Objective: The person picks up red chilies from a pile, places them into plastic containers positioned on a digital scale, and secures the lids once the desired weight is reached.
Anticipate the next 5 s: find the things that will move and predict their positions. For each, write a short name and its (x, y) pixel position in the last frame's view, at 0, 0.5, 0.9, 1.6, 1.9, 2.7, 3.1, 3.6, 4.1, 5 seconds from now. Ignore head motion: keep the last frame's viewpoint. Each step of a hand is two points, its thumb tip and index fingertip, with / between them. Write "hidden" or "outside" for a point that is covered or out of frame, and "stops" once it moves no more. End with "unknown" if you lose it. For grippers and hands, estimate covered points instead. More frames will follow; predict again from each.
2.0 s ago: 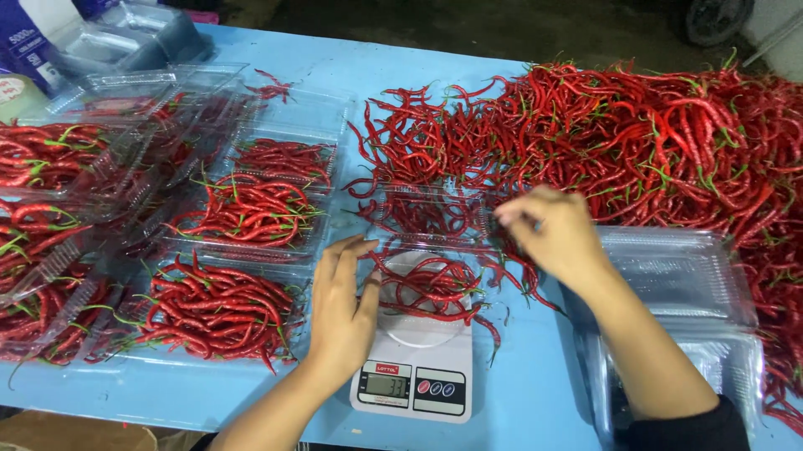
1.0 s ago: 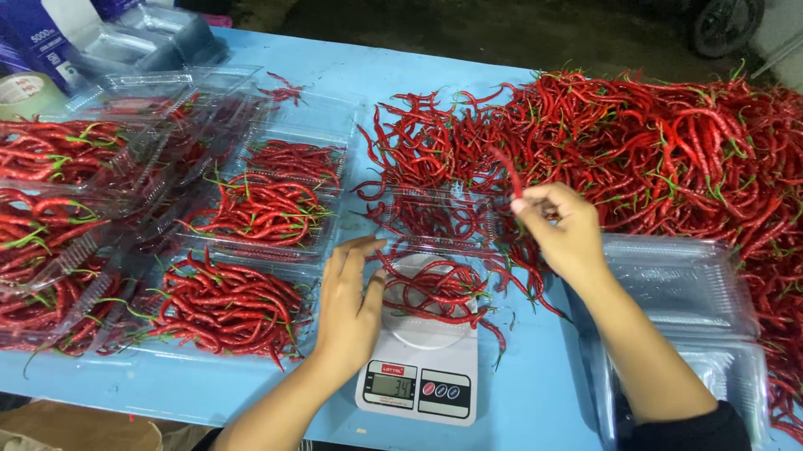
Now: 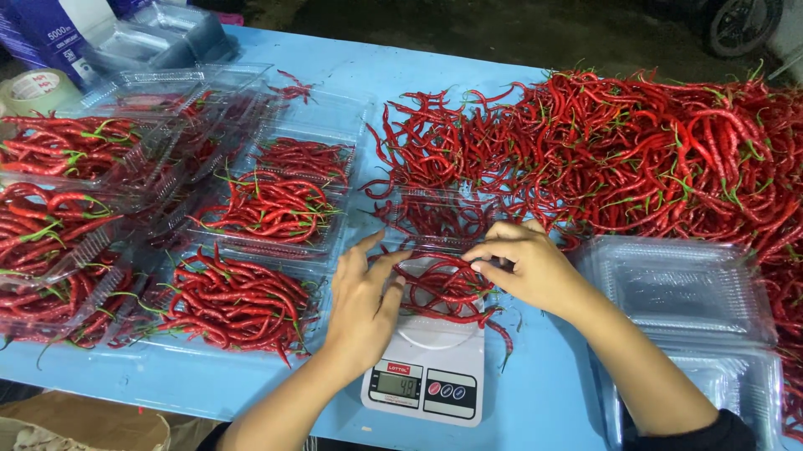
slender red chili: hidden hidden hidden hidden hidden hidden hidden hidden (556, 191) (450, 268)
left hand: (397, 283)/(409, 255) (402, 285)/(410, 269) (430, 292)/(430, 281) (431, 279)/(427, 267) (428, 276)/(427, 266) (429, 276)/(436, 250) (411, 261)/(406, 225) (394, 249)/(383, 219) (395, 250)/(391, 224) (399, 251)/(388, 230)
right hand: (475, 266)/(474, 261) (474, 264)/(469, 259) (476, 263)/(473, 258) (470, 270)/(465, 262) (479, 262)/(473, 260) (494, 245)/(485, 238) (534, 234)/(528, 226) (519, 245)/(523, 239) (584, 201)/(594, 200) (479, 271)/(474, 264)

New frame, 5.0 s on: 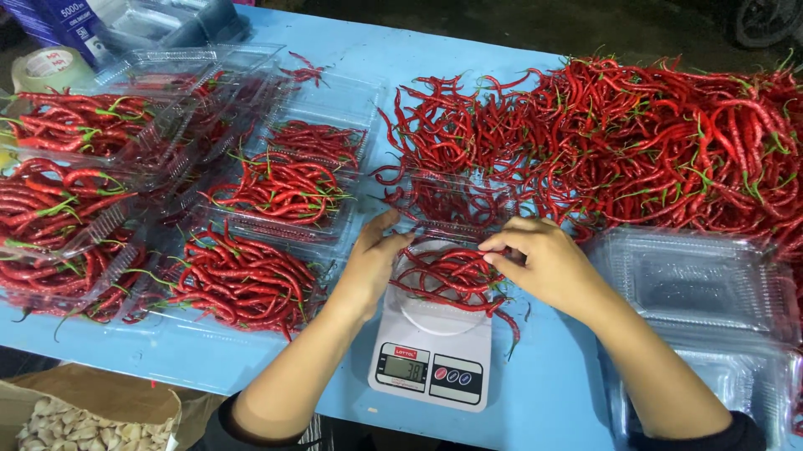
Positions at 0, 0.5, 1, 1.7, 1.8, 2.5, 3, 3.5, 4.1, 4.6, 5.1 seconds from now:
thin red chili: hidden hidden hidden hidden hidden hidden hidden (547, 215) (459, 256) (437, 270) hidden
right hand: (490, 258)/(485, 251) (490, 258)/(488, 254) (509, 238)/(501, 230) (542, 213)/(535, 207) (542, 214)/(534, 207) (550, 214)/(556, 212) (552, 211)/(555, 210) (546, 215)/(550, 213) (479, 270)/(473, 258) (469, 283)/(466, 279) (514, 190)/(511, 183)

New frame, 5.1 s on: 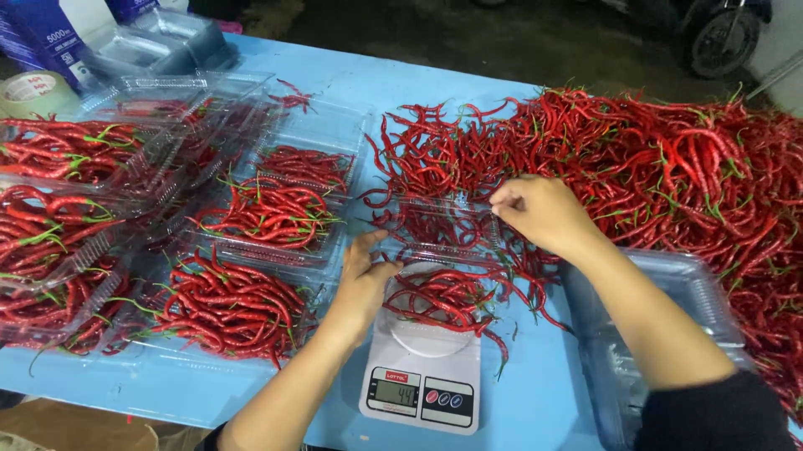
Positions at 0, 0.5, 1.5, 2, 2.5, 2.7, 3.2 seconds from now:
right hand: (498, 213)/(495, 207) (421, 192)/(419, 182) (529, 207)/(552, 173) (519, 227)/(507, 217) (548, 235)/(554, 184) (549, 231)/(555, 182) (537, 214)/(529, 197)

